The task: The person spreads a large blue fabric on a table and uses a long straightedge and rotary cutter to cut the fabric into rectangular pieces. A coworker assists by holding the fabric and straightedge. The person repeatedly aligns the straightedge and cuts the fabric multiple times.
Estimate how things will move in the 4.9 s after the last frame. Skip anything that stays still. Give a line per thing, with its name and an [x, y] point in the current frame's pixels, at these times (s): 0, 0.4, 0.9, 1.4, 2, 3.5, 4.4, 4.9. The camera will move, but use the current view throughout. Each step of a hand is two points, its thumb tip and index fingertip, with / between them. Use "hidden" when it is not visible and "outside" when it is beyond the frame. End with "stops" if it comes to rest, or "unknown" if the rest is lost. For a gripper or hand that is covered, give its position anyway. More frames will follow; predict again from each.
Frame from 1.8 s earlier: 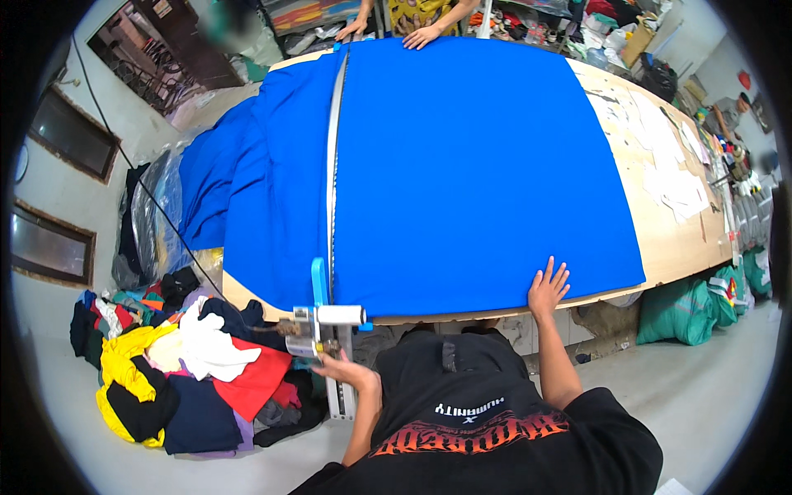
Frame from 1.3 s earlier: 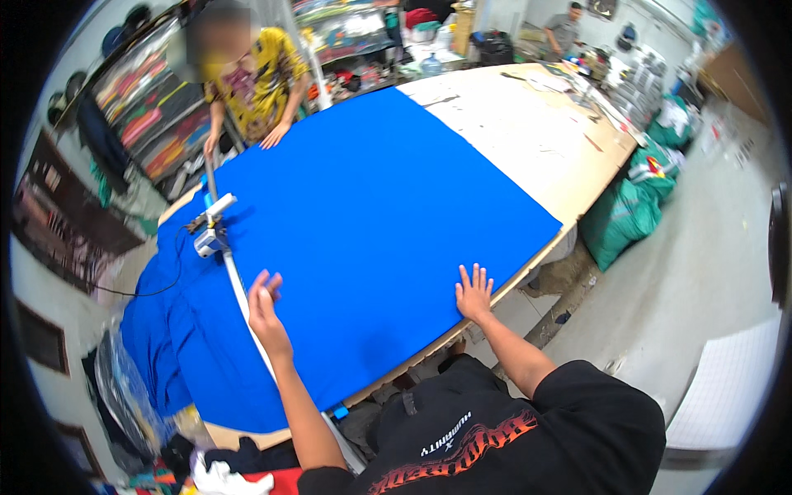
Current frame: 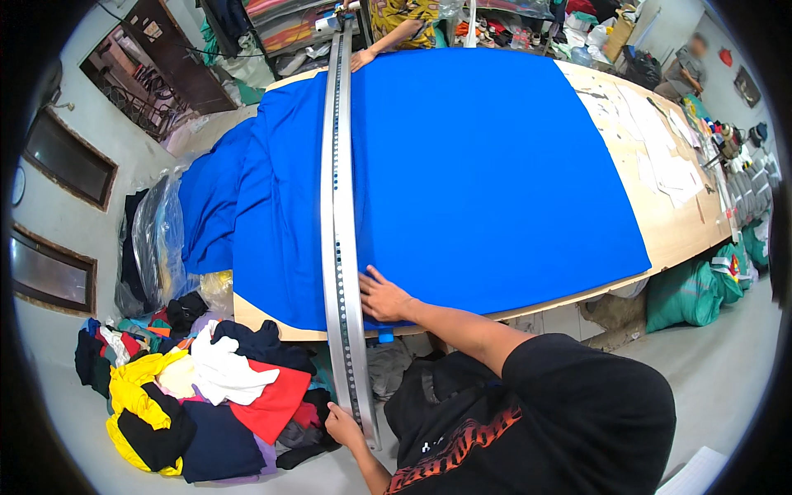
long metal straightedge rail: [339, 223] [337, 232] [398, 295] stops
large blue fabric: [266, 204] [266, 204] [266, 204] [267, 193] [386, 138] [607, 150] [573, 167] [579, 172]
left hand: [329, 403]/[345, 415] [329, 404]/[346, 419] [318, 366]/[321, 369] [298, 298]/[297, 306] [410, 239]/[418, 228] [470, 196]/[456, 206] [412, 257]/[413, 265] [417, 253]/[413, 271]
right hand: [362, 305]/[352, 287] [357, 255]/[351, 237] [433, 274]/[431, 251] [479, 274]/[483, 253] [502, 262]/[485, 262] [659, 221]/[654, 222] [626, 267]/[629, 269] [633, 257]/[633, 260]

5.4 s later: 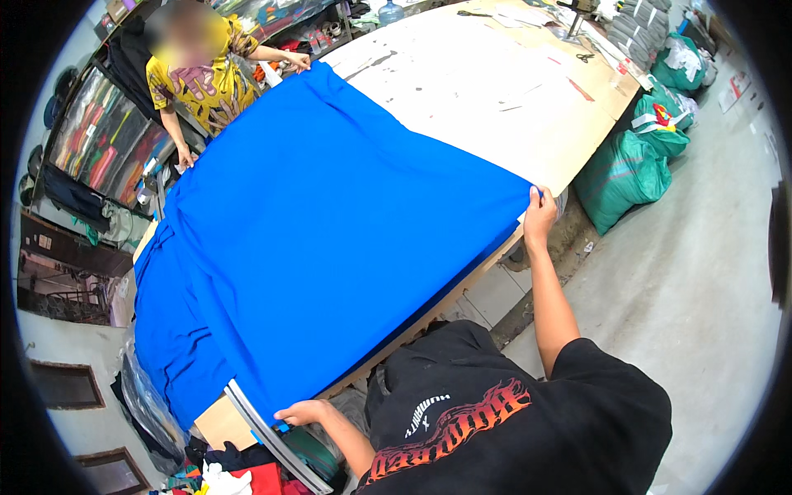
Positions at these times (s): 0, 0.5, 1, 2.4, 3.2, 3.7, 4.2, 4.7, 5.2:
large blue fabric: [316, 241] [315, 238] [317, 252] [287, 265] [313, 247] [311, 234] stops
left hand: [272, 417]/[279, 406] [279, 388]/[291, 386] [272, 415]/[280, 412] [262, 420]/[264, 417] [264, 421]/[270, 422] stops
right hand: [536, 188]/[534, 190] [516, 211]/[518, 212] [520, 197]/[524, 202] [514, 206]/[520, 204] [515, 211]/[518, 213] [509, 212]/[514, 214] stops

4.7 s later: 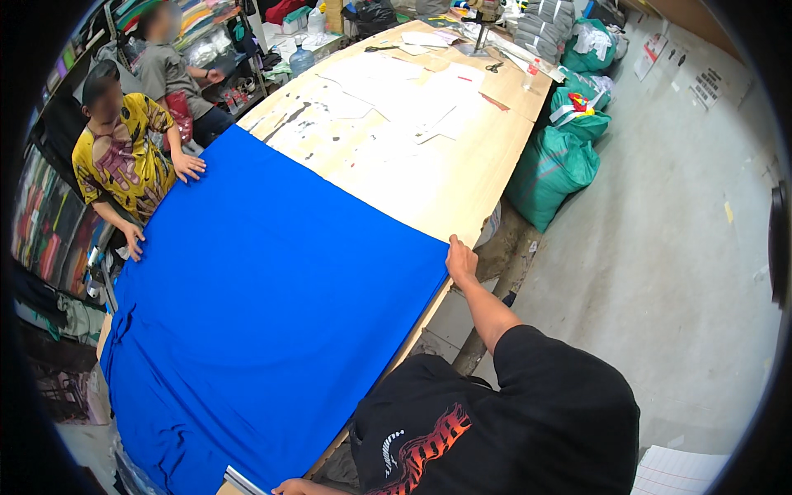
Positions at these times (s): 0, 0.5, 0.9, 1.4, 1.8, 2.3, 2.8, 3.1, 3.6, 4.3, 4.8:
large blue fabric: [260, 309] [265, 312] [258, 321] [271, 334] [277, 338] [268, 341] [248, 352] [246, 369] [244, 382] [218, 393] [224, 385]
left hand: [272, 492]/[278, 490] [272, 491]/[277, 491] [273, 489]/[278, 490] [273, 491]/[278, 493] [271, 492]/[276, 494] [272, 483]/[278, 485] [275, 467]/[283, 463] [268, 464]/[271, 460] [278, 471]/[271, 464] [238, 487]/[226, 481] outside/[249, 494]
right hand: [453, 246]/[454, 243] [452, 247]/[454, 244] [451, 245]/[452, 241] [455, 241]/[456, 235] [460, 240]/[460, 233] [379, 305]/[372, 292] [372, 378]/[360, 359] [357, 408]/[342, 397] [361, 394]/[354, 391] [363, 396]/[360, 394] [370, 399]/[361, 395]

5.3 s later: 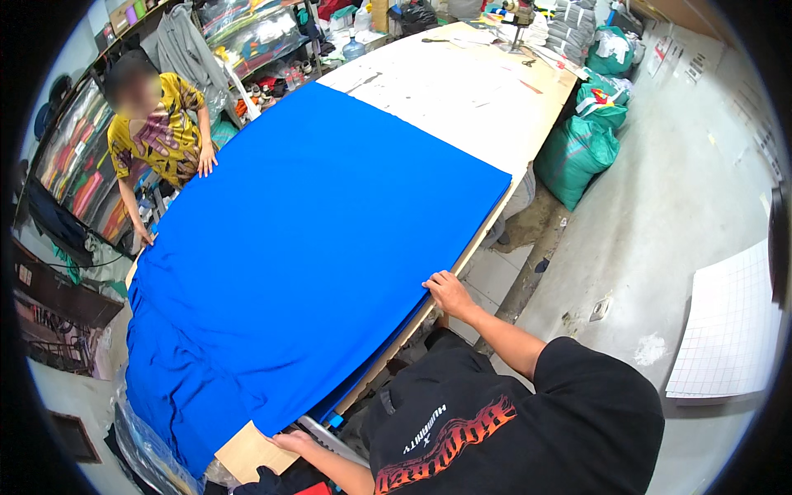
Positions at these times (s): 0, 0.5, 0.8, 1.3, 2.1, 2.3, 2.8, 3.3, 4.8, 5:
left hand: [263, 430]/[259, 420] [250, 426]/[245, 418] [270, 467]/[263, 464] [280, 440]/[278, 446] [283, 443]/[276, 439] [282, 443]/[275, 438] [280, 443]/[273, 439] [289, 445]/[281, 443] [284, 438]/[273, 442] [320, 366]/[301, 360]
right hand: [434, 291]/[426, 285] [431, 292]/[425, 287] [431, 293]/[426, 287] [436, 290]/[428, 280] [444, 272]/[432, 261] [447, 270]/[429, 254] [449, 269]/[432, 253] [449, 269]/[433, 253] [454, 272]/[435, 258] [410, 275]/[398, 259]

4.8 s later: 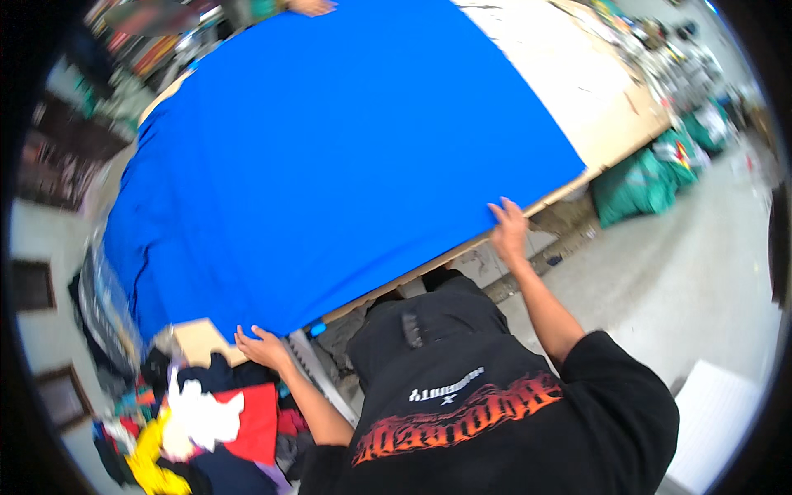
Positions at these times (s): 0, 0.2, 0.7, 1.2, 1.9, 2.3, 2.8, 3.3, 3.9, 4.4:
rotary fabric cutter with blue handle: hidden hidden hidden hidden outside outside outside [282, 358] [191, 148] [183, 26]
long metal straightedge rail: [314, 369] [314, 369] [314, 369] [314, 369] [314, 369] [314, 369] [314, 369] [314, 369] [314, 369] [215, 202]
left hand: [253, 326]/[240, 326] [327, 262]/[310, 248] [343, 290]/[327, 274] [350, 301]/[346, 302] [339, 300]/[322, 314] [368, 293]/[348, 292] [257, 293]/[247, 301] [259, 370]/[266, 365] [213, 194]/[211, 181] [302, 380]/[306, 377]
right hand: [503, 226]/[492, 204] [463, 208]/[459, 186] [478, 200]/[481, 179] [469, 100]/[467, 85] [461, 77]/[457, 62] [506, 70]/[512, 64] [529, 120]/[532, 106] [422, 203]/[416, 181] [349, 279]/[330, 261] [335, 294]/[316, 275]

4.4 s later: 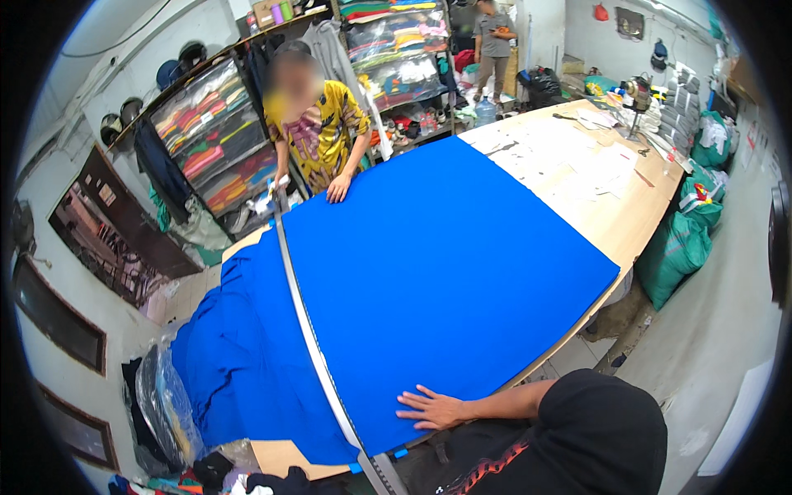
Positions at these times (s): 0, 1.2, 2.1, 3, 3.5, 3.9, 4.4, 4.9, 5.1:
long metal straightedge rail: [312, 346] [316, 392] [483, 329] stops
large blue fabric: [247, 359] [247, 359] [262, 368] [373, 289] [418, 263] [440, 255] [439, 254] [434, 251] [452, 254]
left hand: outside/[382, 494] outside [332, 448]/[322, 457] [528, 317]/[521, 333] [493, 301]/[501, 288] [359, 334]/[369, 334] [419, 353]/[395, 367] [371, 335]/[373, 337] [348, 357]/[351, 363]
right hand: [415, 423]/[399, 409] [364, 388]/[354, 372] [403, 413]/[391, 416] [531, 285]/[528, 298] [579, 228]/[563, 234] [619, 192]/[607, 194] [586, 255]/[585, 260] [586, 236]/[587, 238] [596, 238]/[603, 235]

